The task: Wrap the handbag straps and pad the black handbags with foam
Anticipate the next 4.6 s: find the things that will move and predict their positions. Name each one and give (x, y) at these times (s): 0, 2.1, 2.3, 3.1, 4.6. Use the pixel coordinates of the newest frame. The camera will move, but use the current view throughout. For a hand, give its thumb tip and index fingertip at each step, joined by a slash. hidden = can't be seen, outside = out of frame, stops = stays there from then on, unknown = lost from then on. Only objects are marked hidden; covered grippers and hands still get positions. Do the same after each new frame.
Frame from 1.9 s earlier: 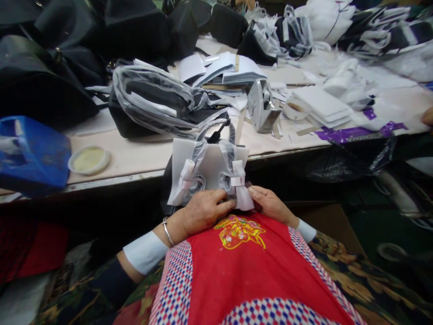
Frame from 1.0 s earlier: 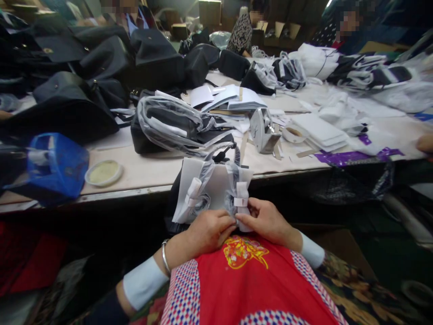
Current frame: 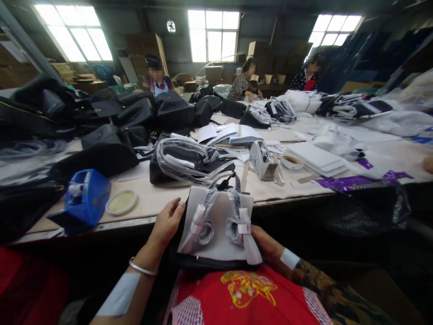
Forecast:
black handbag with gold clasp: (218, 227) (217, 240) (221, 241) (229, 235) (225, 228)
right hand: (240, 227)/(234, 230) (190, 241)/(199, 237) (192, 280)/(189, 257) (253, 220)/(253, 209) (240, 192)/(239, 188)

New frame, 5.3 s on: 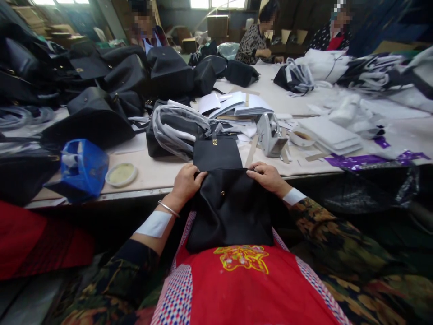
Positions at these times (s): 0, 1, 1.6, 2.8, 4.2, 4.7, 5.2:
black handbag with gold clasp: (227, 199) (230, 199) (230, 199) (231, 201) (227, 190) (227, 190) (228, 168)
left hand: (204, 173)/(199, 175) (202, 212)/(198, 209) (206, 226)/(205, 220) (222, 190)/(217, 172) unknown
right hand: (248, 172)/(256, 180) (250, 167)/(254, 175) (252, 167)/(256, 175) (243, 189)/(241, 172) unknown

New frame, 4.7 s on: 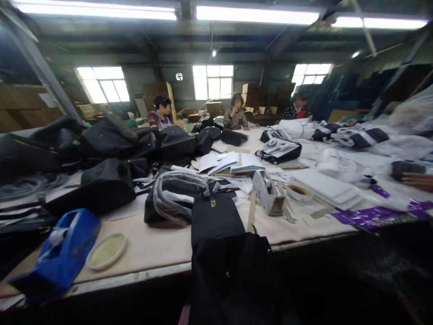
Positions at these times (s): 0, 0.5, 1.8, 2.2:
black handbag with gold clasp: (230, 266) (228, 239) (230, 271) (219, 258)

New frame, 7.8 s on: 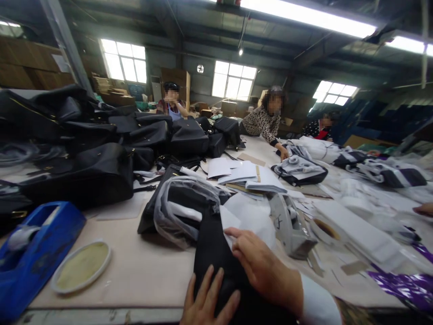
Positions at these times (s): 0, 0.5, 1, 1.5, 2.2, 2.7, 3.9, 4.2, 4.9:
black handbag with gold clasp: hidden (239, 323) outside outside outside outside outside outside outside
white tissue paper sheet: (248, 222) (269, 304) (314, 315) outside outside outside (229, 315) outside (245, 311)
right hand: (238, 252)/(228, 258) outside (312, 315)/(301, 314) outside/(220, 320) outside/(238, 320) (238, 311)/(234, 286) (236, 322)/(228, 285) (235, 318)/(227, 284) (274, 268)/(273, 256)

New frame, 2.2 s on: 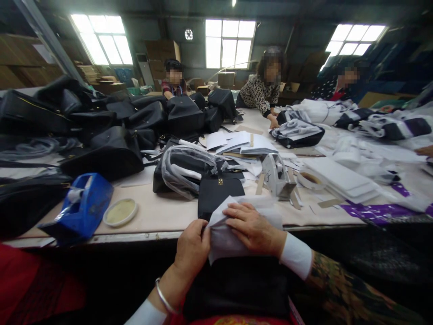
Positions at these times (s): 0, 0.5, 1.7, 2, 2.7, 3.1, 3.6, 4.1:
white tissue paper sheet: (242, 227) (223, 232) (222, 228) (229, 228) (233, 227) (233, 229) (231, 229) (229, 227)
left hand: (207, 226)/(209, 227) (193, 230)/(193, 226) (195, 207)/(192, 201) (221, 211)/(223, 197) (235, 230)/(230, 206) (237, 237)/(232, 210) (238, 246)/(237, 217) (235, 243)/(234, 215)
right hand: (234, 229)/(225, 226) (227, 224)/(225, 213) (225, 229)/(220, 212) (225, 228)/(219, 212) (254, 200)/(257, 196) (253, 200)/(251, 192) (260, 197)/(256, 189) (226, 245)/(226, 217)

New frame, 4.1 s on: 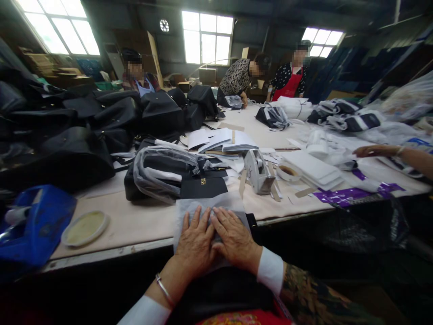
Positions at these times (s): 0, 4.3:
right hand: (209, 249)/(208, 220) (297, 175)/(291, 165)

